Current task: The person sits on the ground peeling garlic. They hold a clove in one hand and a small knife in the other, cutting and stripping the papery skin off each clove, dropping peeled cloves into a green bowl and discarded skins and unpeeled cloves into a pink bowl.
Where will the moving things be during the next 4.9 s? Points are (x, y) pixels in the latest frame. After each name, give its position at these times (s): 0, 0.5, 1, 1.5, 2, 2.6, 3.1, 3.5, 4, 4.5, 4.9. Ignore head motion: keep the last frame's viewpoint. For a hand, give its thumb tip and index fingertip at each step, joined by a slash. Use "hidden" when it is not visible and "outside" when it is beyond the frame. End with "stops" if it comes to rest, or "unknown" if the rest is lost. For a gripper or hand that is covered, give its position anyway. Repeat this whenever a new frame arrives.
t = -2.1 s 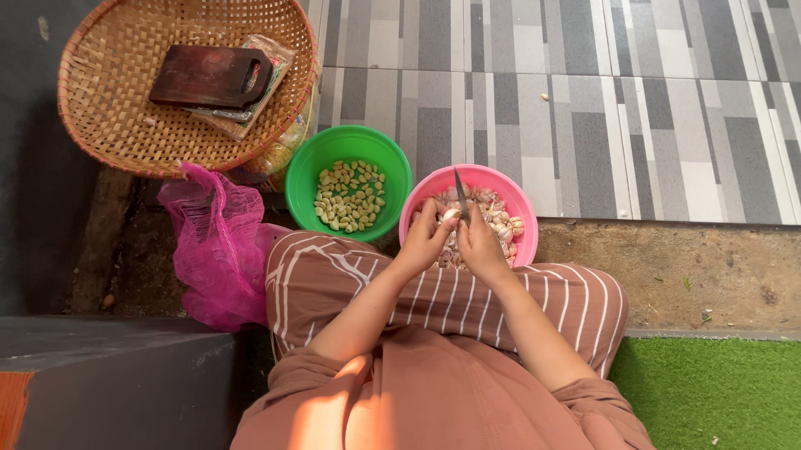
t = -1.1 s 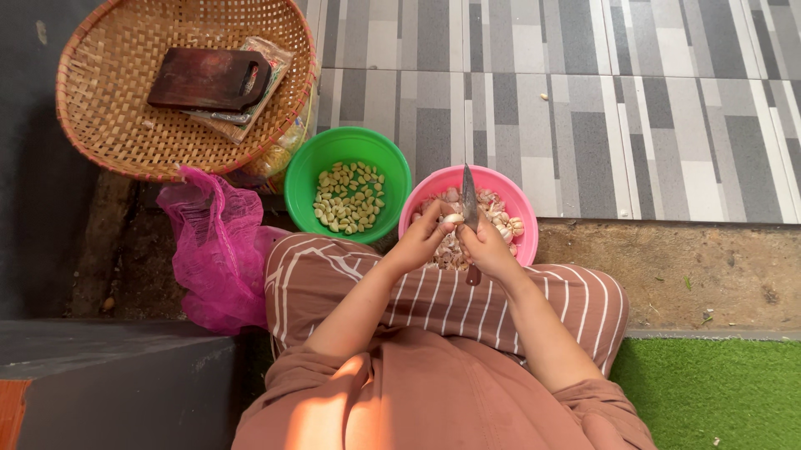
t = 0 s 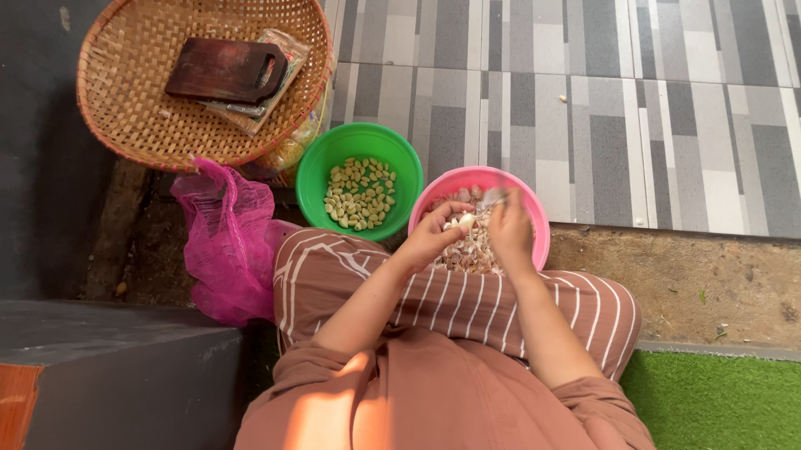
small paring knife: (497, 200) (479, 205) (471, 209) (489, 209) (475, 212) (518, 200) (507, 206) (471, 219) (466, 218) (490, 205) (477, 218)
plump garlic clove: (466, 222) (454, 208) (460, 216) (461, 213) (464, 221) (458, 212) (448, 206) (453, 213) (450, 211) (443, 206) (452, 206)
left hand: (468, 229)/(473, 209) (455, 213)/(456, 204) (460, 220)/(461, 211) (460, 218)/(460, 209) (463, 229)/(458, 222) (452, 212)/(461, 204) (453, 214)/(450, 203) (458, 221)/(452, 207) (452, 219)/(453, 204) (441, 210)/(447, 193) (457, 209)/(455, 195)
right hand: (502, 200)/(500, 193) (474, 220)/(476, 190) (474, 223)/(477, 205) (481, 221)/(481, 203) (477, 227)/(477, 214) (512, 210)/(513, 198) (496, 209)/(504, 220) (470, 234)/(469, 202) (464, 234)/(463, 210) (489, 216)/(488, 196) (474, 234)/(481, 203)

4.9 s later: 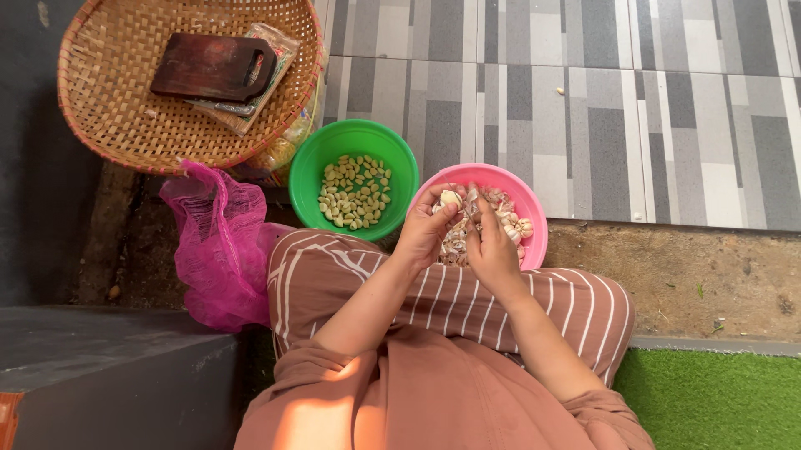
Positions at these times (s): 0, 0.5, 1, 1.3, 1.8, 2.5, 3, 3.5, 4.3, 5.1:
small paring knife: (474, 212) (464, 212) (494, 200) (477, 216) (469, 216) (484, 212) (476, 211) (478, 209) (483, 216) (510, 208)
plump garlic clove: (449, 200) (445, 204) (459, 211) (454, 207) (456, 210) (462, 210) (466, 212) (466, 212) (464, 217) (403, 178)
left hand: (454, 204)/(452, 189) (452, 209)/(447, 196) (461, 218)/(466, 197) (452, 207)/(450, 197) (456, 210)/(453, 200) (464, 217)/(462, 206) (467, 219)/(465, 209) (468, 219)/(468, 208) (460, 220)/(462, 207) (393, 175)/(400, 175)
right hand: (471, 228)/(479, 197) (470, 230)/(468, 201) (496, 216)/(496, 194) (477, 229)/(485, 202) (476, 232)/(474, 205) (486, 229)/(487, 194) (485, 231)/(482, 206) (484, 228)/(484, 205) (479, 231)/(476, 209) (505, 216)/(505, 215)

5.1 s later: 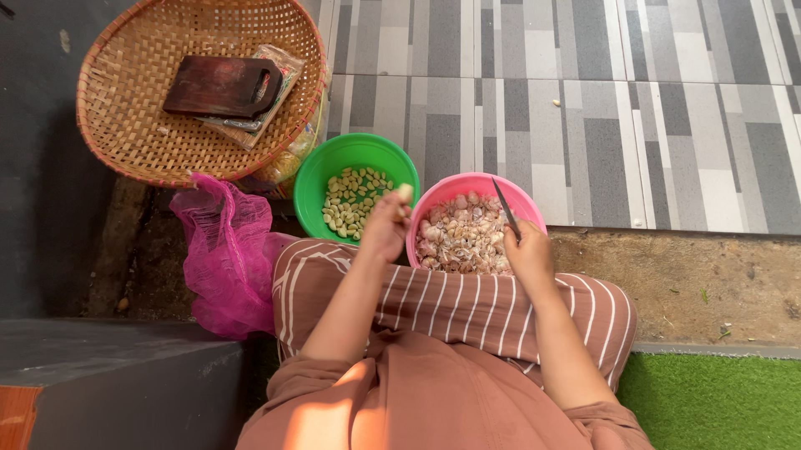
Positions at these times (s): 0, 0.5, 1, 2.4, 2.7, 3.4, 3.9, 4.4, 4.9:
small paring knife: (511, 219) (511, 219) (491, 218) (483, 220) (488, 215) (505, 213) (477, 226) (480, 228) (496, 215)
small garlic clove: hidden (386, 192) (455, 204) (471, 228) (472, 226) (458, 213) (463, 217) (468, 223) (467, 223)
left hand: (394, 190)/(401, 190) (393, 190)/(388, 180) (457, 211)/(458, 208) (476, 233)/(467, 229) (475, 229)/(473, 223) (458, 217)/(462, 209) (467, 222)/(466, 217) (472, 226)/(472, 224) (468, 228)/(473, 221)
right hand: (506, 227)/(507, 226) (503, 229)/(509, 222) (484, 231)/(486, 209) (478, 238)/(480, 224) (480, 235)/(480, 223) (497, 223)/(497, 224) (478, 239)/(480, 213) (480, 240)/(486, 227) (489, 230)/(492, 225)

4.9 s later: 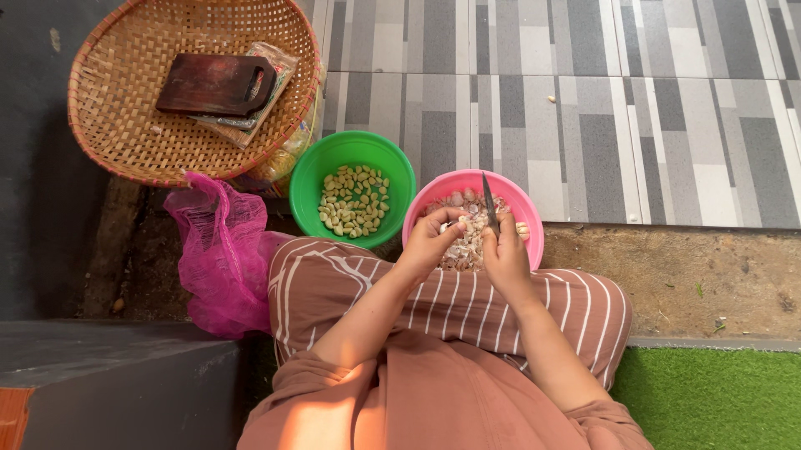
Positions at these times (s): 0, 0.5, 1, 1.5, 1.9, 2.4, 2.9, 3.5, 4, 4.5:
small paring knife: (492, 212) (473, 225) (476, 221) (499, 219) (487, 224) (474, 227) (472, 227) (470, 228) (466, 225) (476, 230)
right hand: (486, 229)/(488, 223) (473, 237)/(477, 221) (475, 239)/(476, 225) (483, 229)/(486, 221) (470, 234)/(470, 221) (475, 240)/(476, 210) (478, 241)/(477, 219) stops

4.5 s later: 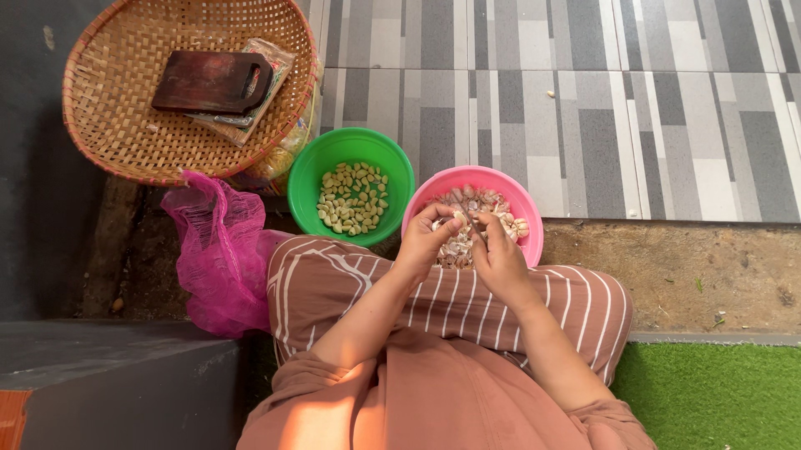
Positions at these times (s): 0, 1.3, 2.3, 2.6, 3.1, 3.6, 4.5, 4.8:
small paring knife: (474, 226) (463, 222) (494, 210) (477, 222) (464, 223) (475, 221) (476, 224) (465, 226)
right hand: (475, 238)/(476, 216) (475, 243)/(472, 221) (495, 225)/(499, 209) (478, 237)/(479, 214) (469, 241)/(471, 220) (475, 237)/(479, 220) (479, 237)/(482, 214) (473, 243)/(473, 219)

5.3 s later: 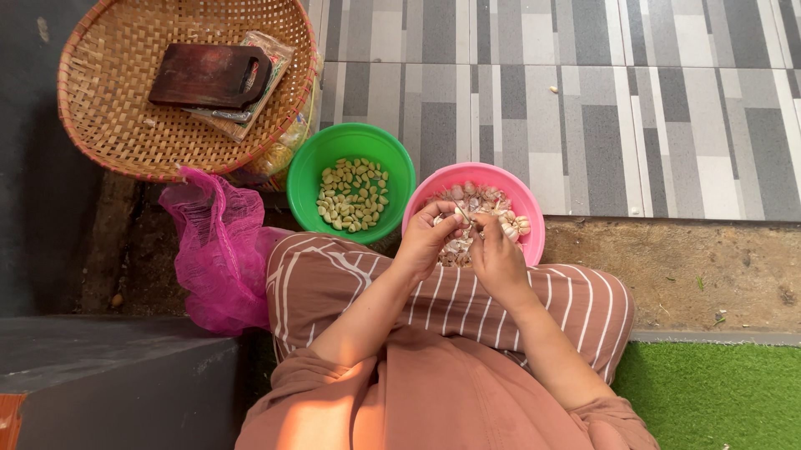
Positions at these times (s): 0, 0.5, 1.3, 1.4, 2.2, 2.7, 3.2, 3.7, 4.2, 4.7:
small paring knife: (471, 221) (506, 209) (516, 210) (516, 210) (496, 205) (481, 207) (487, 202) (487, 209) (503, 199) (480, 213)
slender garlic clove: hidden hidden (418, 190) (426, 193) (462, 204) (467, 207) (474, 212) (472, 210) (469, 208) (463, 208)
left hand: (458, 216)/(458, 211) (455, 217)/(461, 205) (426, 190)/(422, 176) (433, 190)/(430, 183) (454, 199)/(459, 195) (463, 205)/(468, 197) (474, 210)/(478, 202) (471, 228)/(476, 207) (472, 215)/(476, 203) (466, 214)/(463, 205)
right hand: (476, 238)/(478, 218) (504, 218)/(505, 208) (503, 213)/(516, 231) (504, 213)/(515, 229) (487, 216)/(490, 197) (479, 225)/(478, 205) (483, 222)/(486, 212) (487, 227)/(489, 217) (502, 216)/(506, 205) (483, 232)/(482, 202)

